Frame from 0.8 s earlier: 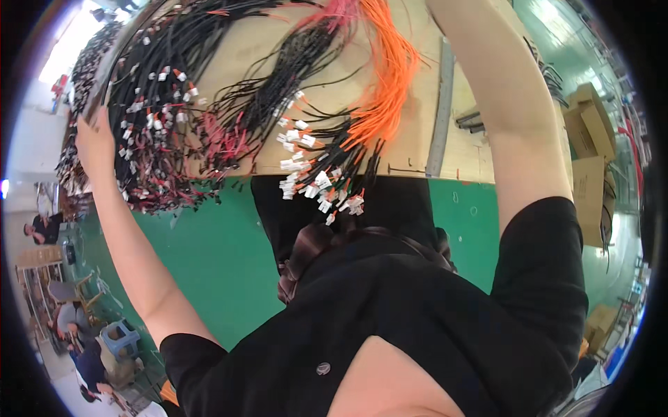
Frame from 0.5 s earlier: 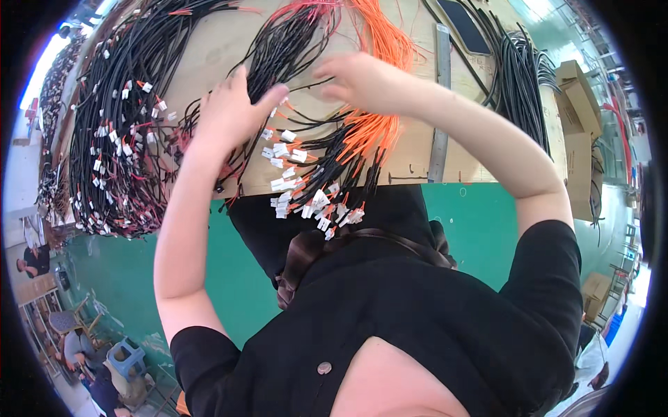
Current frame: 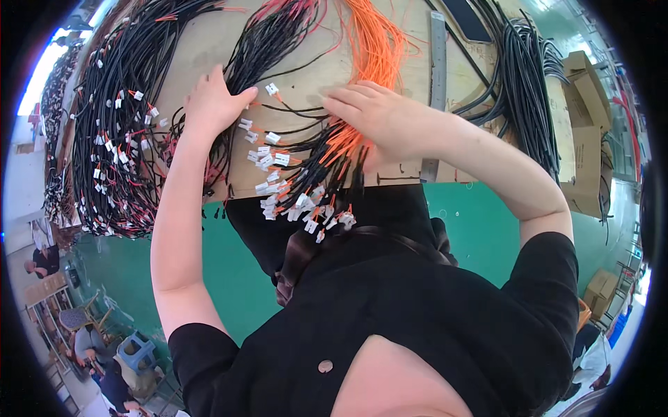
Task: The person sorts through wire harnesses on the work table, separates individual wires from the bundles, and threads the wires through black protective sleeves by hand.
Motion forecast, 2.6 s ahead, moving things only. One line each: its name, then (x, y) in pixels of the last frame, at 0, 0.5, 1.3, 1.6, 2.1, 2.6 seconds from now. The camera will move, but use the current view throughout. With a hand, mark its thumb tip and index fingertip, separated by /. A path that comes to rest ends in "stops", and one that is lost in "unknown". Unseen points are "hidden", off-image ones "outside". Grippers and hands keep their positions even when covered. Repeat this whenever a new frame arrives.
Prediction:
orange wire bundle with white connectors: (355, 127) (396, 120) (333, 130) (333, 107) (355, 88) (380, 71)
black and pink wire bundle: (245, 65) (262, 55) (262, 55) (262, 55) (262, 55) (276, 48)
left hand: (252, 91)/(215, 67) (389, 176)/(358, 117) (307, 182)/(291, 174) (311, 151)/(297, 146) (347, 117)/(321, 108) (250, 99)/(228, 73)
right hand: (369, 156)/(330, 101) (387, 153)/(370, 125) (376, 3)/(385, 11) outside outside (324, 131)/(322, 91)

